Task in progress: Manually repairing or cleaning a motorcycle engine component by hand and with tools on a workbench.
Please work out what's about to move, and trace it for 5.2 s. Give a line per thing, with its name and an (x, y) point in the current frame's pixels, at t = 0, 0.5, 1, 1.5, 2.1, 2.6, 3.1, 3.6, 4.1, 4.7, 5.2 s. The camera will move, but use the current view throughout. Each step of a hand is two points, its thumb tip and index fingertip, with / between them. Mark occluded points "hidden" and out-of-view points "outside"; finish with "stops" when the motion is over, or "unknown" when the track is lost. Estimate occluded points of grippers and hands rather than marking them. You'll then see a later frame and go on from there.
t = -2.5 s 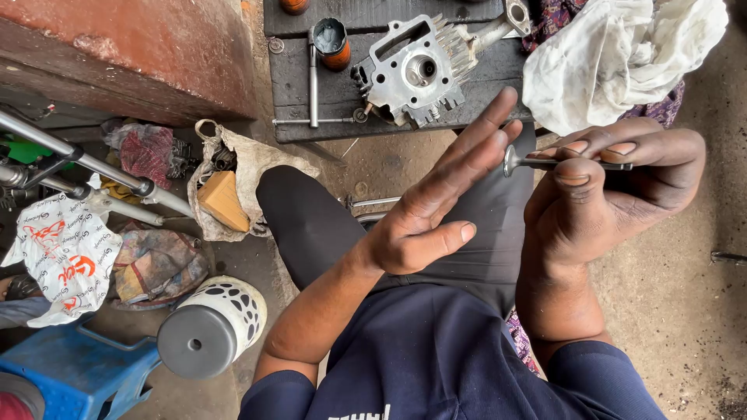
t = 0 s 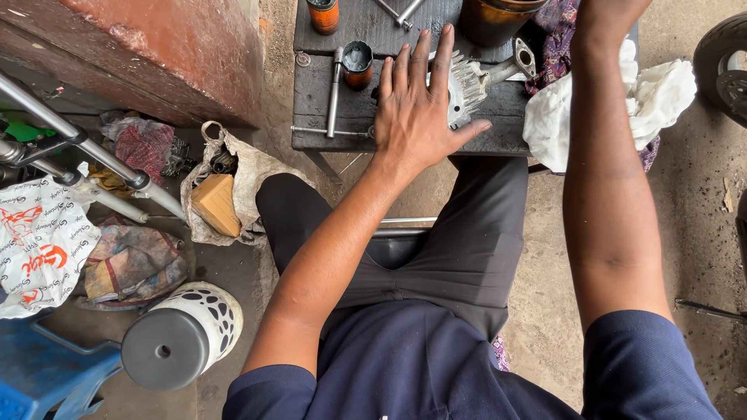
finned aluminium cylinder head: (453, 87) (453, 95) (450, 103) (452, 104) (451, 103) (451, 101) (457, 116) (428, 105) (419, 93) (433, 95) (432, 92)
T-handle socket wrench: (334, 99) (334, 99) (334, 99) (334, 99) (334, 99) (334, 99) (334, 99) (334, 99) (332, 117) (381, 185) (402, 163)
steel engine valve: hidden hidden (481, 44) (451, 100) (447, 105) (446, 106) hidden hidden hidden hidden hidden
left hand: (488, 123)/(443, 30) (476, 141)/(436, 36) (471, 144)/(427, 43) (471, 145)/(429, 47) (476, 146)/(423, 48) (469, 145)/(426, 49) (447, 154)/(418, 46) (328, 122)/(303, 84) (337, 152)/(354, 131) (380, 195)/(370, 163) (404, 175)/(390, 143)

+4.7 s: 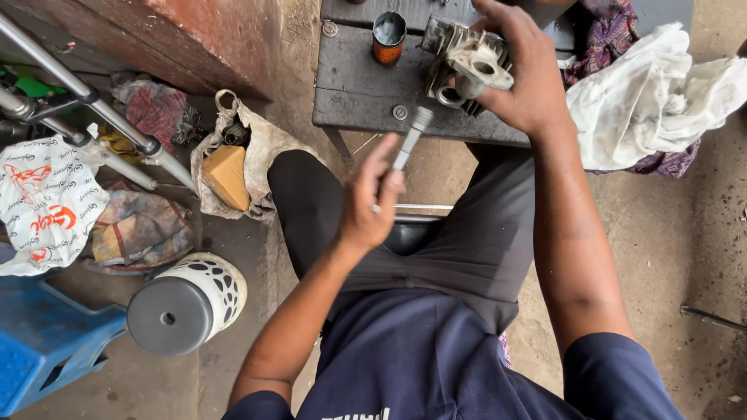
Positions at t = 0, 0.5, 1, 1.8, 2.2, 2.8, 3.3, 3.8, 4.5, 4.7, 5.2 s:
T-handle socket wrench: (400, 159) (425, 137) (433, 130) (429, 136) (432, 135) (435, 130) (432, 129) (435, 123) (426, 139) stops
white cloth rag: (651, 102) (651, 102) (651, 102) (651, 102) (651, 102) (651, 102) (651, 102) (651, 102) (664, 89) (663, 85) (647, 98)
left hand: (397, 170)/(390, 134) (425, 151)/(413, 115) (435, 151)/(428, 115) (430, 150)/(424, 123) (435, 147)/(432, 124) (432, 139)/(435, 120) (431, 139)/(425, 132) (435, 143)/(430, 132) (435, 151)/(422, 136) stops
right hand: (458, 80)/(486, 5) (456, 79)/(492, 5) (455, 78)/(483, 15) (450, 73)/(487, 39) (449, 72)/(484, 43) (452, 69)/(487, 40) (449, 71)/(483, 44) (447, 71)/(481, 43) (631, 129)/(625, 110) (624, 99)/(627, 100) (488, 95)/(508, 72)

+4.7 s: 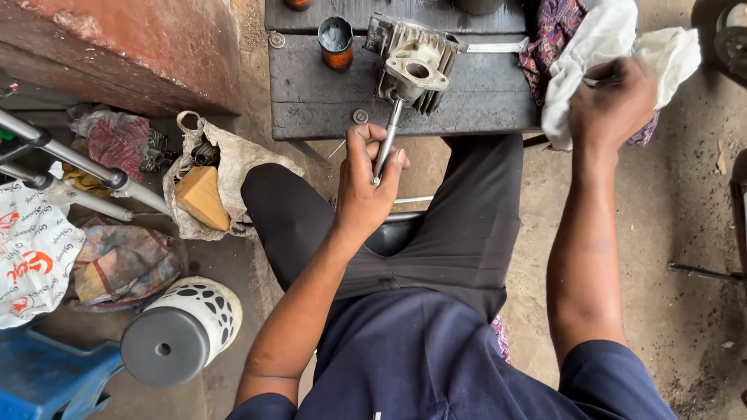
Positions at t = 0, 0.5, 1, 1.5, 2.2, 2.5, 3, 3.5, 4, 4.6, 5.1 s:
finned aluminium cylinder head: (413, 63) (413, 63) (413, 63) (413, 63) (407, 60) (410, 60) (405, 57) (404, 54) (409, 58) (401, 57) (394, 56)
T-handle socket wrench: (388, 140) (389, 138) (387, 138) (390, 135) (394, 126) (392, 123) (380, 116) (375, 134) (392, 134) (390, 125) (372, 131)
flat steel spanner: (494, 48) (501, 55) (447, 102) (357, 117) (356, 100) (411, 83) (386, 81) (381, 101) (388, 106) (386, 104) (392, 111)
white cloth rag: (616, 56) (594, 70) stops
left hand: (397, 150)/(382, 137) (401, 152)/(383, 133) (399, 152)/(381, 129) (404, 157)/(384, 129) (378, 172)/(374, 127) (376, 165)/(371, 122) (358, 152)/(360, 114) (379, 162)/(366, 122) (387, 165)/(375, 149) (371, 159)/(364, 136) (355, 170)/(354, 142)
right hand: (584, 72)/(587, 73) (448, 86)/(465, 60) (477, 136)/(467, 118) (458, 83)/(464, 72) (411, 95)/(451, 65) (410, 104)/(455, 61) (398, 88)/(441, 38) (407, 94)/(446, 61) (413, 94)/(448, 71) (404, 95)/(430, 70) (419, 96)/(424, 87)

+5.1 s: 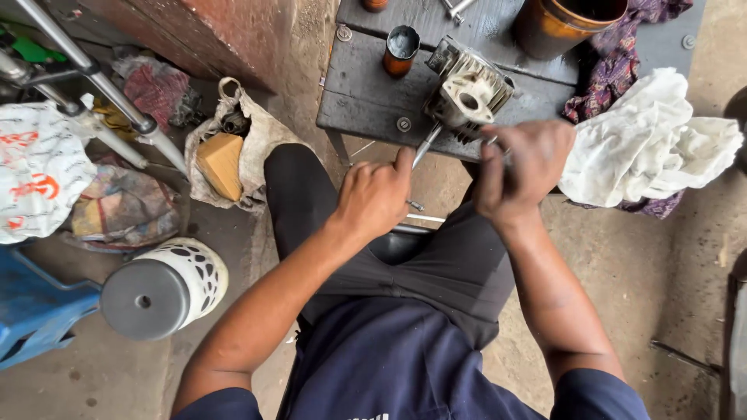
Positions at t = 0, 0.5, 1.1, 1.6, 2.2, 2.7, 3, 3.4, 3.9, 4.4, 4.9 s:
finned aluminium cylinder head: (468, 91) (468, 91) (468, 91) (476, 88) (470, 94) (470, 93) (477, 78) (476, 75) (481, 54) stops
T-handle socket wrench: (421, 152) (428, 143) (428, 151) (430, 146) (404, 164) (411, 162) (422, 145) (421, 144) (421, 122) (421, 114) (420, 116)
flat steel spanner: (495, 142) (532, 94) (564, 118) (547, 89) (547, 89) (547, 89) hidden hidden hidden hidden hidden
left hand: (396, 185)/(402, 158) (417, 172)/(410, 160) (433, 173)/(431, 157) (432, 161)/(424, 137) (410, 168)/(407, 155) (401, 175)/(416, 179) (423, 164)/(422, 154) (424, 179)/(398, 130) (407, 196)/(409, 161) (385, 156)/(388, 133) (402, 185)/(412, 145)
right hand: (489, 132)/(494, 124) (528, 88)/(520, 92) (578, 118)/(572, 108) (467, 109)/(540, 36) (438, 99)/(518, 49) (436, 98)/(513, 45) (448, 78)/(522, 36) (447, 74)/(508, 51) (459, 29)/outside (452, 30)/outside (454, 34)/outside

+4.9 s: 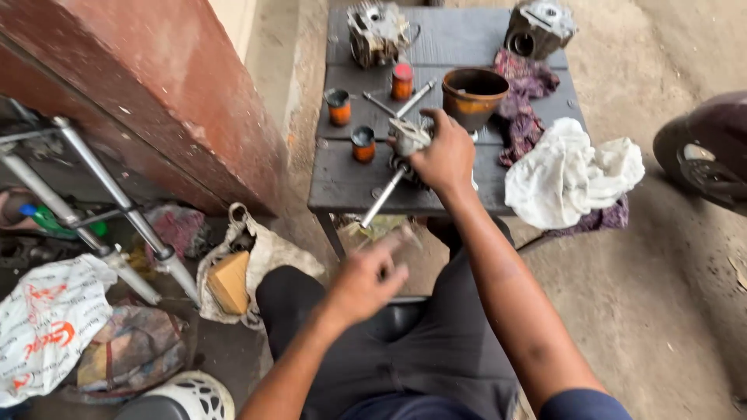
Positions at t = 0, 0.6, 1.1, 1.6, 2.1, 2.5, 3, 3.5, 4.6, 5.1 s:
left hand: (382, 254)/(382, 221) (385, 268)/(387, 255) (359, 239)/(361, 230) (374, 264)/(381, 244) (357, 236)/(359, 235) (350, 244)/(352, 216) (387, 261)/(380, 263) (368, 258)/(366, 238) (385, 267)/(383, 248) (363, 255)/(366, 233)
right hand: (389, 140)/(426, 112) (379, 149)/(417, 100) (378, 142)/(421, 119) (380, 140)/(425, 118) (382, 140)/(426, 119) (384, 136)/(428, 119) (384, 138)/(427, 122) (384, 140)/(427, 125) (388, 145)/(427, 132) (388, 142)/(429, 125)

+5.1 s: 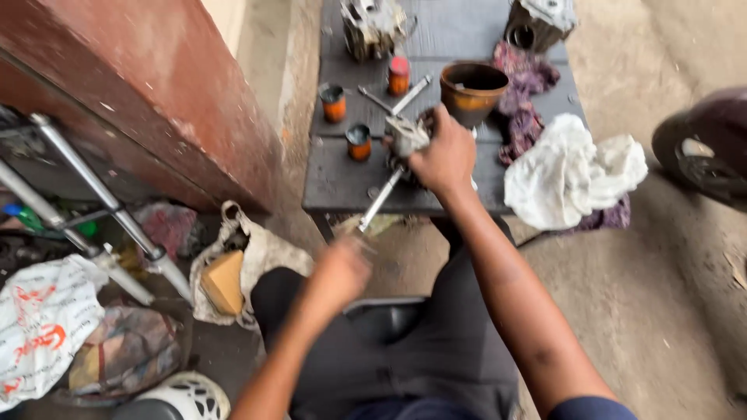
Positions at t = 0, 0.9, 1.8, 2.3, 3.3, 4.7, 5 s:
left hand: (364, 252)/(367, 231) (357, 231)/(353, 225) (361, 240)/(360, 227) (386, 276)/(383, 261) (391, 284)/(392, 255) (378, 256)/(377, 233) (387, 273)/(388, 251)
right hand: (386, 138)/(428, 121) (387, 134)/(427, 118) (386, 133)/(424, 106) (385, 135)/(422, 114) (382, 136)/(421, 118) (395, 140)/(424, 125) (386, 142)/(424, 127)

